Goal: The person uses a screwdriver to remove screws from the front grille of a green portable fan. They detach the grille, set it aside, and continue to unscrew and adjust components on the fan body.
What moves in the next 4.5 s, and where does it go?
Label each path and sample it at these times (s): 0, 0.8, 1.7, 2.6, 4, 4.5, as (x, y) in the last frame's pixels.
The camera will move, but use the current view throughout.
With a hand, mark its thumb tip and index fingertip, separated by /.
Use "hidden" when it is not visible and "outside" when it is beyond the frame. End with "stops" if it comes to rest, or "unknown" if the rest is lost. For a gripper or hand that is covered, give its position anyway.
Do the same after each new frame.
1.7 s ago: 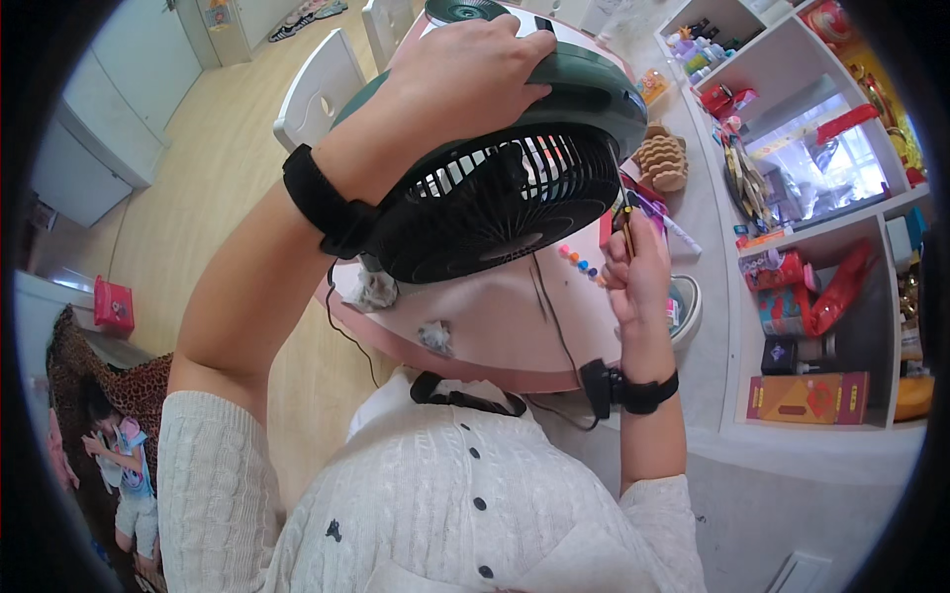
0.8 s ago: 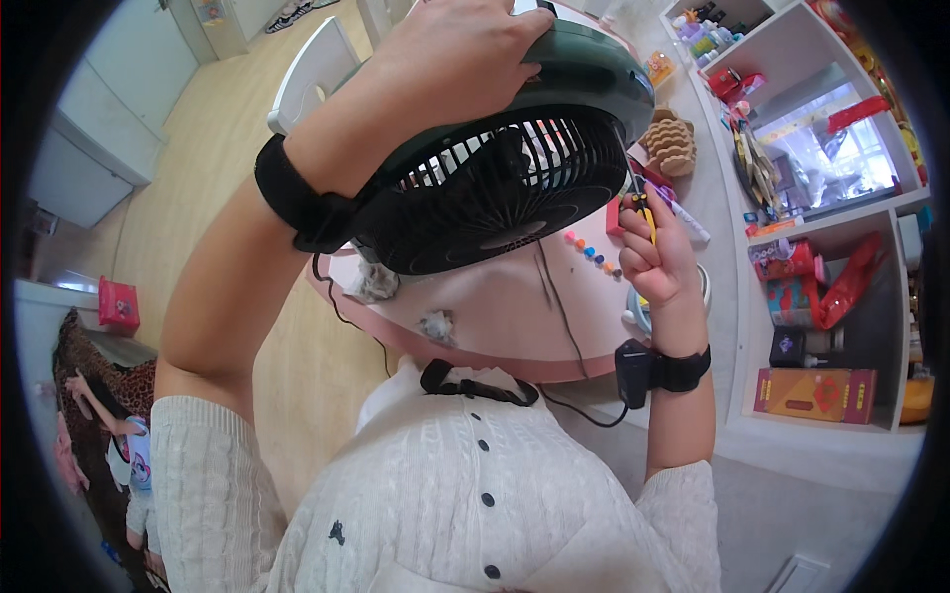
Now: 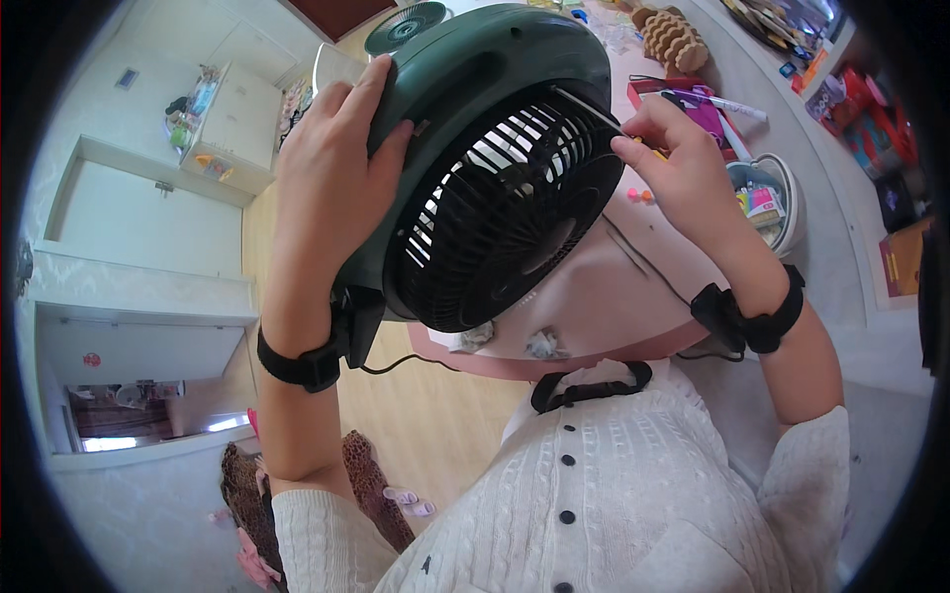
green fan with black grille: (482, 166) (464, 171) (418, 138) (440, 143) (445, 195) (457, 202)
yellow and black screwdriver: (616, 129) (621, 138) (651, 129) (629, 124) (697, 233) (679, 282)
left hand: (395, 122)/(384, 61) (412, 126)/(379, 65) (415, 238)/(354, 119) (402, 238)/(352, 119) (356, 177)/(349, 101) (359, 171)/(354, 103)
right hand: (613, 135)/(628, 128) (622, 125)/(615, 139) (665, 157)/(642, 116) (648, 146)/(627, 117) (691, 231)/(679, 231) (661, 284)/(665, 298)

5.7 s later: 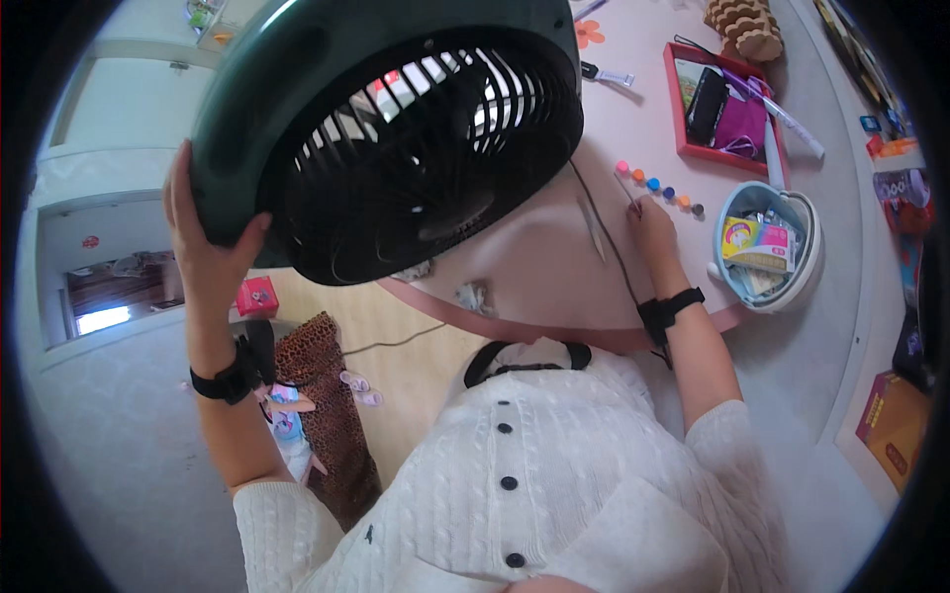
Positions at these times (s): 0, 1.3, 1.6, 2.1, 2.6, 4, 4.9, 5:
green fan with black grille: (393, 130) (385, 119) (386, 118) (384, 116) (389, 115) (412, 105) (424, 122) (425, 119)
yellow and black screwdriver: (632, 203) (602, 94) (605, 98) (606, 102) (600, 100) (598, 94) (576, 87) (577, 87)
left hand: (254, 209)/(186, 143) (227, 219)/(150, 180) (227, 220)/(151, 181) (226, 225)/(150, 182) (231, 219)/(154, 176) (232, 211)/(161, 171) (578, 133)/(596, 54) (584, 124)/(602, 53)
right hand: (632, 212)/(637, 206) (561, 100)/(558, 93) (561, 102)/(560, 92) (561, 103)/(560, 91) (560, 92)/(565, 92) (558, 89)/(567, 74) (553, 86)/(549, 65) (553, 85)/(549, 64)

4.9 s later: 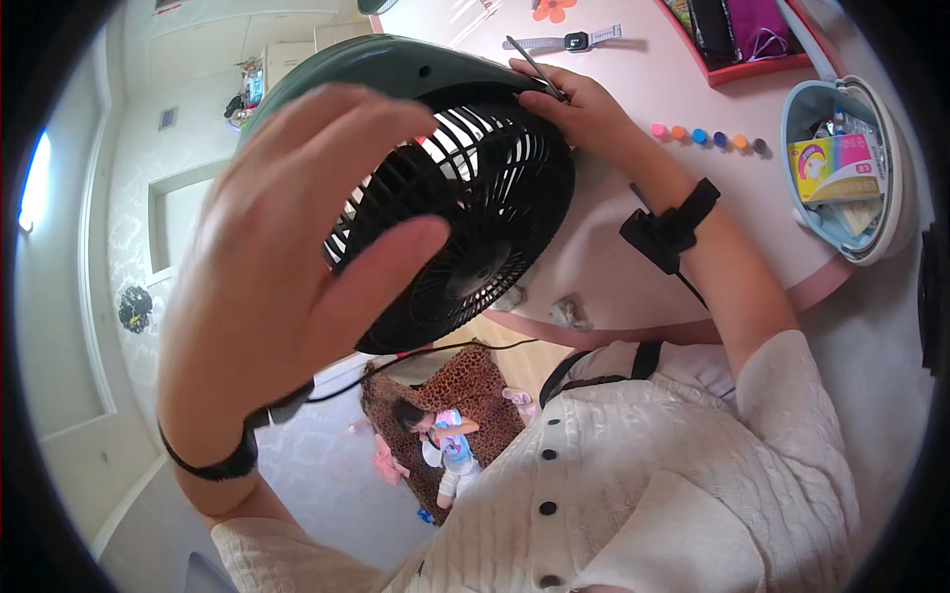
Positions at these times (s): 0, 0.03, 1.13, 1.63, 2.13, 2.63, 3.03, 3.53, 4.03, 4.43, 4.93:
green fan with black grille: (423, 193) (422, 190) (413, 200) (414, 199) (411, 203) (409, 204) (409, 204) (408, 204) (408, 204) (412, 205) (400, 190)
yellow and black screwdriver: (546, 80) (546, 80) (559, 87) (560, 79) (565, 128) (559, 120) (558, 120) (557, 116) (563, 115) (561, 109) (599, 133)
left hand: (413, 232)/(398, 129) (420, 213)/(411, 116) (430, 88)/(496, 99) (441, 81)/(505, 86) (475, 71)/(504, 77) (480, 73)/(500, 78) (483, 75)/(505, 83) (466, 71)/(476, 74) (467, 73)/(484, 78) (462, 44)/(492, 17) (595, 198)/(620, 190)
right hand: (515, 98)/(511, 72) (514, 97)/(511, 71) (517, 101)/(508, 77) (534, 85)/(528, 72) (577, 139)/(566, 142) (567, 125)/(565, 125) (562, 126)/(563, 119) (568, 125)/(570, 119) (593, 126)/(592, 123) (579, 117)/(599, 122) (574, 119)/(578, 148)

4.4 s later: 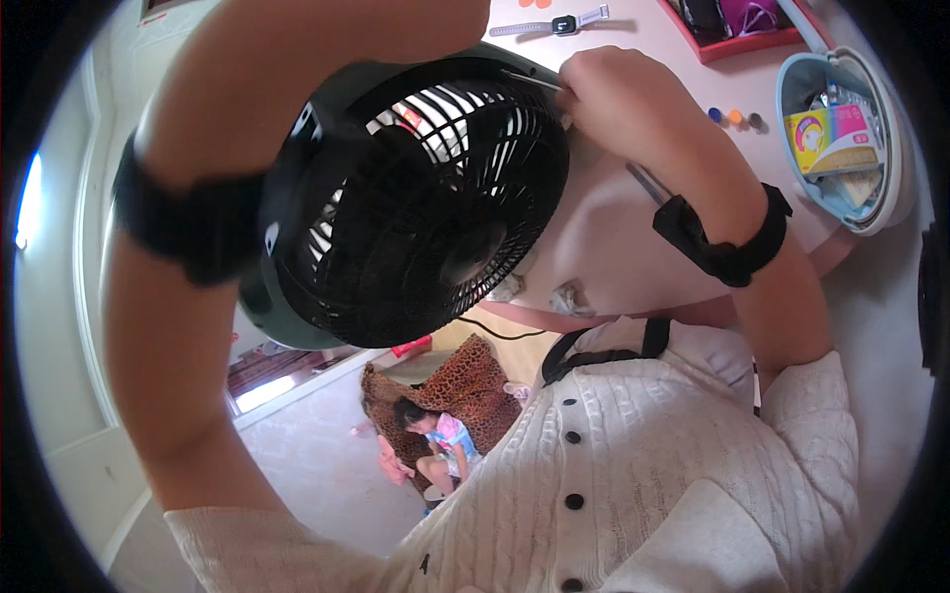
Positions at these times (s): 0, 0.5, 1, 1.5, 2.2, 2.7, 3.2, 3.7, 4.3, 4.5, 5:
green fan with black grille: (404, 193) (391, 178) stops
yellow and black screwdriver: (552, 86) (592, 108) (579, 132) (587, 127) (586, 130) (584, 123) (571, 128) (579, 115) (572, 107) (578, 111) (585, 117)
left hand: (448, 17)/outside (593, 171)/(617, 165) (581, 138)/(619, 134) (601, 131)/(631, 137) (603, 139)/(620, 138) (591, 140)/(612, 137) (578, 135)/(608, 138) (570, 116)/(610, 124) (571, 116)/(618, 121) (574, 118)/(615, 125) (276, 274)/(235, 233)
right hand: (571, 92)/(592, 98) (567, 95)/(572, 124) (553, 114)/(565, 140) (556, 103)/(559, 126) (551, 102)/(551, 128) (544, 96)/(553, 122) (558, 96)/(584, 101) (615, 162)/(643, 151) (609, 143)/(632, 183) (612, 144)/(653, 162) (612, 151)/(656, 166)

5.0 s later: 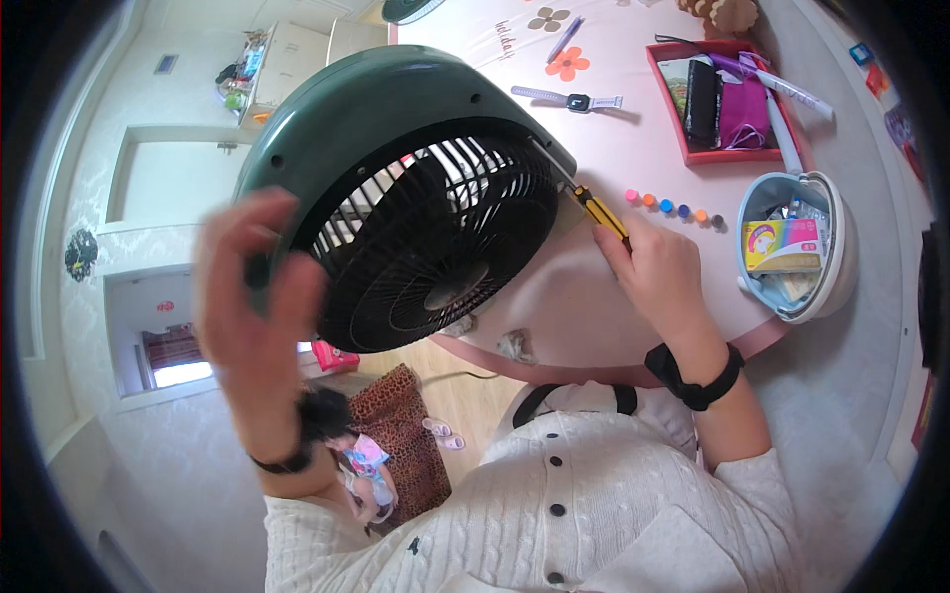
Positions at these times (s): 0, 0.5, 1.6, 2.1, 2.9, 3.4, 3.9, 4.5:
green fan with black grille: (401, 197) (400, 199) (391, 205) (400, 208) (400, 215) (385, 222) (394, 224) (396, 226)
yellow and black screwdriver: (582, 194) (586, 184) (604, 196) (516, 190) (525, 193) (526, 179) (522, 193) (510, 208)
left hand: (310, 256)/(279, 204) (275, 196)/(250, 152) (250, 269)/(232, 222) (293, 298)/(243, 246) (291, 299)/(245, 249) (274, 287)/(216, 232) (283, 278)/(243, 178) (283, 279)/(237, 179)
right hand: (597, 227)/(627, 246) (604, 198)/(618, 242) (624, 227)/(598, 229) (527, 206)/(531, 198) (537, 206)/(529, 203) (561, 168)/(502, 200) (542, 181)/(517, 226) (516, 234)/(508, 197)

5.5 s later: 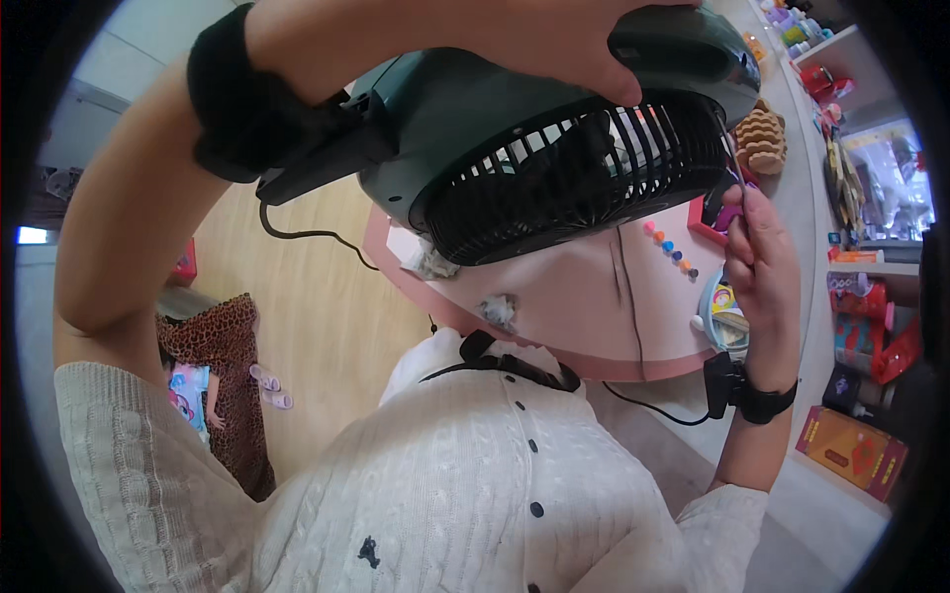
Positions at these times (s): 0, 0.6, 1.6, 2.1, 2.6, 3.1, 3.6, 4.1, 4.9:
green fan with black grille: (557, 130) (578, 134) (581, 115) (588, 108) (584, 117) (579, 125) (584, 124) (621, 123) (677, 128)
yellow and black screwdriver: (742, 190) (742, 185) (733, 199) (737, 198) (736, 174) (737, 207) (728, 176) (719, 186) (729, 174)
left hand: (626, 97)/outside (634, 105)/outside (599, 79)/(694, 6) (632, 104)/(694, 1) (630, 96)/outside (596, 71)/(691, 3) (604, 78)/(686, 1) (677, 80)/(731, 8) (691, 105)/(749, 39)
right hand: (750, 199)/(726, 198) (743, 203)/(748, 184) (746, 190)/(716, 180) (747, 187)/(713, 187) (733, 199)/(740, 171) (745, 195)/(723, 167) (726, 209)/(723, 197) (714, 198)/(718, 170) (739, 189)/(739, 182)

